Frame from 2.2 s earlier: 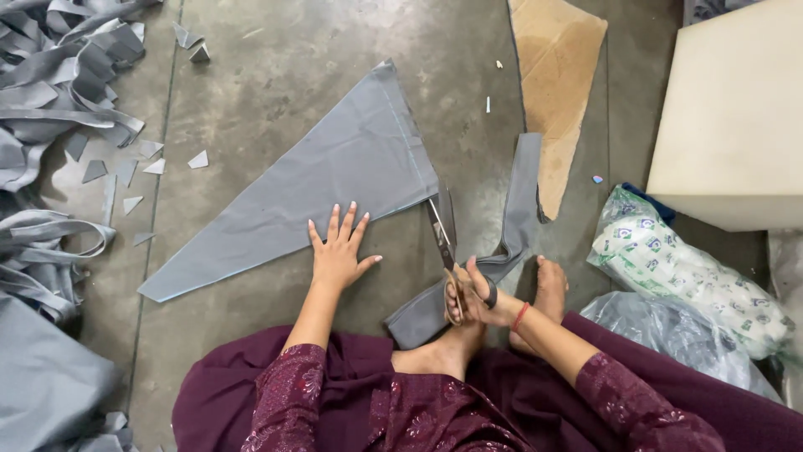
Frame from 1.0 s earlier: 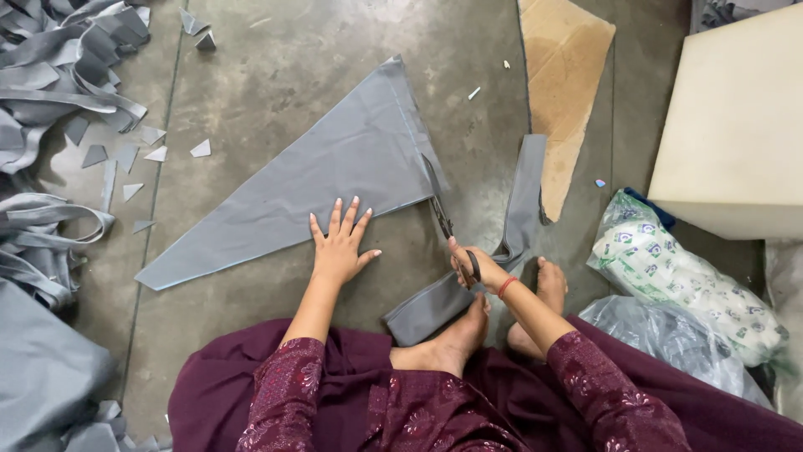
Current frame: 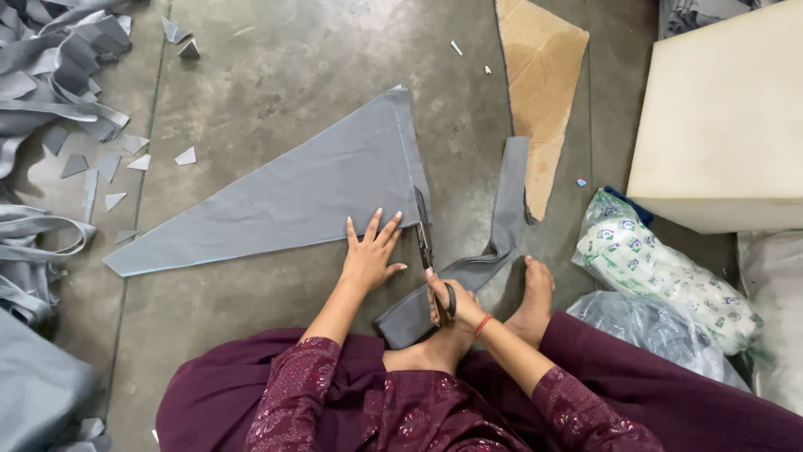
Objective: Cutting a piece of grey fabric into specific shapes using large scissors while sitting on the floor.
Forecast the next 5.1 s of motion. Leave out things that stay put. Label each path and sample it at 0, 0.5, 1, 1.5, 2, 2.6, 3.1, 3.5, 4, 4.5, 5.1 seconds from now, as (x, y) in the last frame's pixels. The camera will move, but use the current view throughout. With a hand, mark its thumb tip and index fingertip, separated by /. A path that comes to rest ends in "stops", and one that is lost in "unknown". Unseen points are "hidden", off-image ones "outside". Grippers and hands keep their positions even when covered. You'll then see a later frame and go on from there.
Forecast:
large metal scissors: (427, 254) (421, 236) (422, 235) (423, 217) (424, 218) (422, 197) (420, 182) (420, 177) (423, 169) (422, 157) (425, 163)
right hand: (430, 269)/(433, 301) (423, 244)/(420, 276) (419, 249)/(423, 276) (419, 226)/(421, 258) (419, 228)/(424, 257) (414, 207)/(418, 236) (416, 188)/(417, 222) (416, 185)/(419, 216) (419, 171)/(422, 205) (422, 163)/(423, 199) (421, 176)/(431, 202)

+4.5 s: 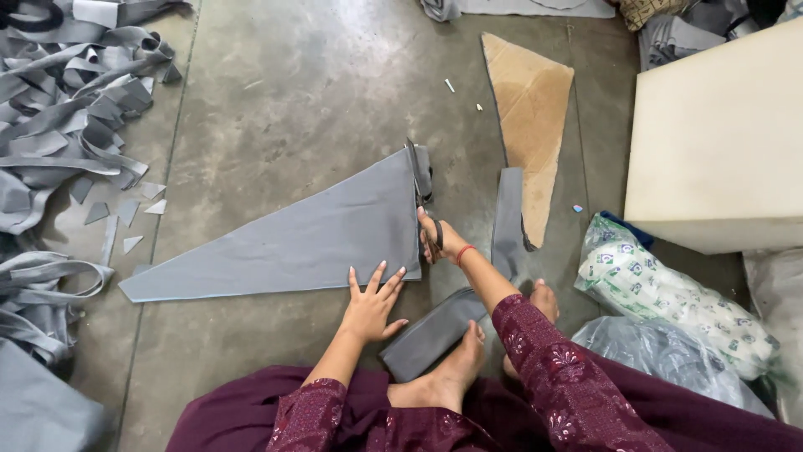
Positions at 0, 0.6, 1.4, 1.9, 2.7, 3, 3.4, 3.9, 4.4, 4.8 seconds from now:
large metal scissors: (420, 201) (424, 206) (421, 196) (428, 202) (534, 283) (517, 278) (503, 286) stops
triangular grey fabric panel: (316, 240) (316, 240) (316, 240) (316, 240) (316, 240) (315, 237) (291, 227) (195, 261) (199, 268) (197, 270)
left hand: (405, 323)/(398, 279) (404, 322)/(397, 278) (404, 319)/(396, 276) (402, 315)/(395, 271) (401, 312)/(392, 269) (400, 311)/(391, 268) (377, 277)/(350, 242) (184, 292)/(142, 315) (307, 284)/(276, 263) (302, 281)/(273, 259)
right hand: (420, 207)/(424, 240) (420, 218)/(431, 243) (415, 202)/(434, 230) (426, 216)/(448, 238) (551, 306)/(572, 287) (549, 292)/(538, 282) (525, 294)/(526, 293) (530, 301)/(525, 299) (530, 298)/(529, 296) (523, 295)/(523, 293)

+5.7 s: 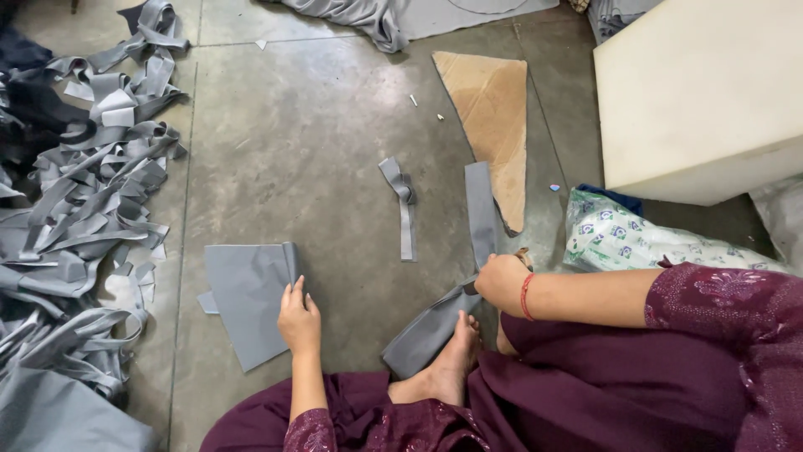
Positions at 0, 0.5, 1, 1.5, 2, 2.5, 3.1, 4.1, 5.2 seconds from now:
large metal scissors: (473, 288) (469, 285) (468, 284) (468, 284) (467, 285) (472, 291) (478, 292) (482, 298) (556, 236)
triangular grey fabric panel: (251, 299) (251, 300) (248, 301) (244, 302) (241, 303) (238, 304) outside outside hidden
long wide grey fabric strip: (468, 288) (468, 288) (468, 288) (468, 288) (468, 288) (468, 288) (468, 288) (468, 288) (438, 282)
left hand: (306, 294)/(300, 277) (305, 306)/(306, 278) (307, 303)/(299, 276) (311, 302)/(293, 272) (314, 299)/(291, 273) (305, 296)/(276, 274) outside outside (428, 302)/(418, 296)
right hand: (497, 288)/(498, 285) (494, 285)/(495, 282) (494, 285)/(494, 281) (497, 287)/(495, 281) (494, 283)/(491, 270) (488, 285)/(493, 282) (511, 301)/(501, 296) (511, 299)/(498, 286) (567, 258)/(571, 239)

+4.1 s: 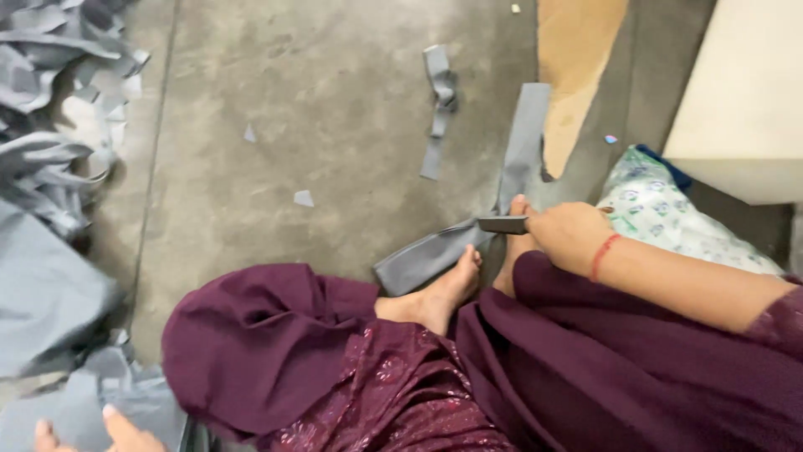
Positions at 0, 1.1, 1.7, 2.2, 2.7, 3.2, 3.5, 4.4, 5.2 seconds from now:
large metal scissors: (517, 225) (611, 182) (656, 128) (592, 174) (579, 176) (588, 178) (591, 186) (588, 199) (564, 191)
triangular grey fabric panel: (100, 412) hidden hidden hidden hidden outside stops
long wide grey fabric strip: (494, 220) (463, 190) (633, 234) (608, 193) stops
short narrow grey fabric strip: (443, 107) (443, 107) (443, 107) (419, 93) (404, 188) (335, 197) (269, 146) outside hidden
left hand: (156, 385)/(118, 371) (445, 213)/(436, 203) (632, 295)/(652, 271) (435, 153)/(443, 110) (423, 208)/(414, 201) (327, 203)/(326, 178) (274, 159)/(238, 130) (168, 17)/outside (143, 215)/(82, 212)
right hand: (550, 235)/(539, 217) (615, 209)/(626, 190) (649, 158)/(670, 137) (617, 202)/(605, 186) (597, 198)/(590, 192) (607, 199)/(605, 197) (612, 208)/(606, 200) (602, 221)/(601, 214) (558, 222)/(572, 189)

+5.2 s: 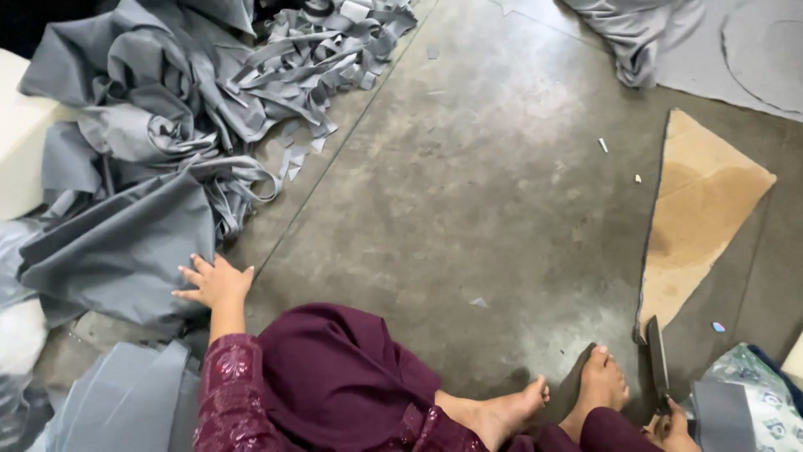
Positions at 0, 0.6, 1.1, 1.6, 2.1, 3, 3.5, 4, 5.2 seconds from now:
large metal scissors: (661, 389) (660, 380) (645, 394) (638, 374) (640, 357) hidden hidden hidden hidden
brown cardboard template: (696, 207) (696, 207) (696, 207) (696, 207) (670, 230) (735, 264) stops
large grey fabric sheet: (132, 251) (95, 173) (477, 252) (486, 252) (486, 253) (491, 244) (511, 261) (527, 257) (508, 249)
thin looped grey fabric trimming: (248, 180) (248, 180) (248, 180) (248, 180) (248, 180) (248, 180) (248, 180) (258, 205) (232, 224)
left hand: (255, 271)/(218, 255) (258, 178)/(187, 171) (471, 414)/(492, 379) (414, 314)/(403, 294) (409, 312)/(401, 293) (410, 306)/(403, 288) (345, 240)/(336, 219) (251, 245)/(228, 218) (373, 284)/(386, 267)
right hand: (647, 425)/(673, 391) (628, 402)/(642, 394) (585, 365)/(586, 363) (624, 380)/(643, 365) (617, 368)/(634, 349) (572, 334)/(571, 325) (561, 372)/(556, 355) (596, 370)/(586, 356) (595, 305)/(600, 297)

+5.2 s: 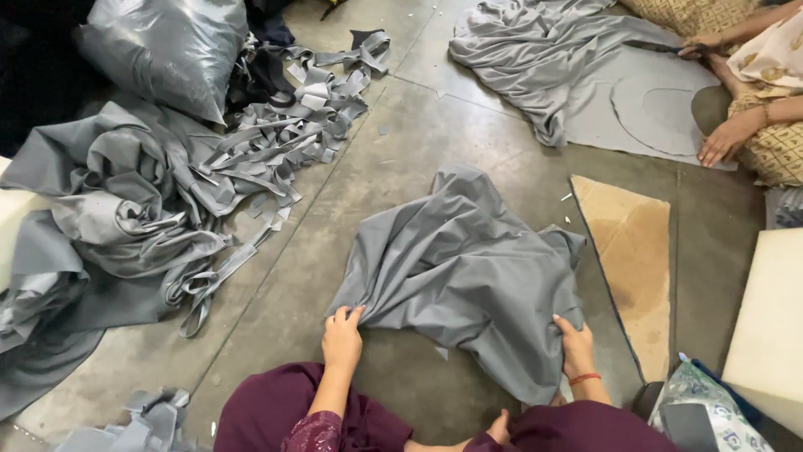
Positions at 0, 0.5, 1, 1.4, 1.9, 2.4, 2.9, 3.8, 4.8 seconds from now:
brown cardboard template: (631, 257) (631, 257) (631, 257) (631, 257) (631, 257) (631, 257) (655, 238) (664, 246) (697, 248)
large grey fabric sheet: (470, 276) (502, 276) (432, 305) (421, 317) (446, 288) (458, 297) (459, 300) (460, 304) (463, 297)
left hand: (351, 326)/(361, 308) (377, 341)/(383, 321) (383, 340)/(378, 328) (375, 338)/(366, 327) (371, 327)/(362, 321) (335, 340)/(319, 324) (359, 338)/(338, 328) (366, 345)/(362, 343) (373, 341)/(369, 335)
right hand: (557, 316)/(561, 310) (619, 281)/(621, 267) (459, 444)/(444, 443) (467, 350)/(470, 288) (536, 268)/(524, 234) (623, 338)/(638, 320) (621, 352)/(651, 336) (623, 350)/(664, 338) (644, 358)/(678, 359)

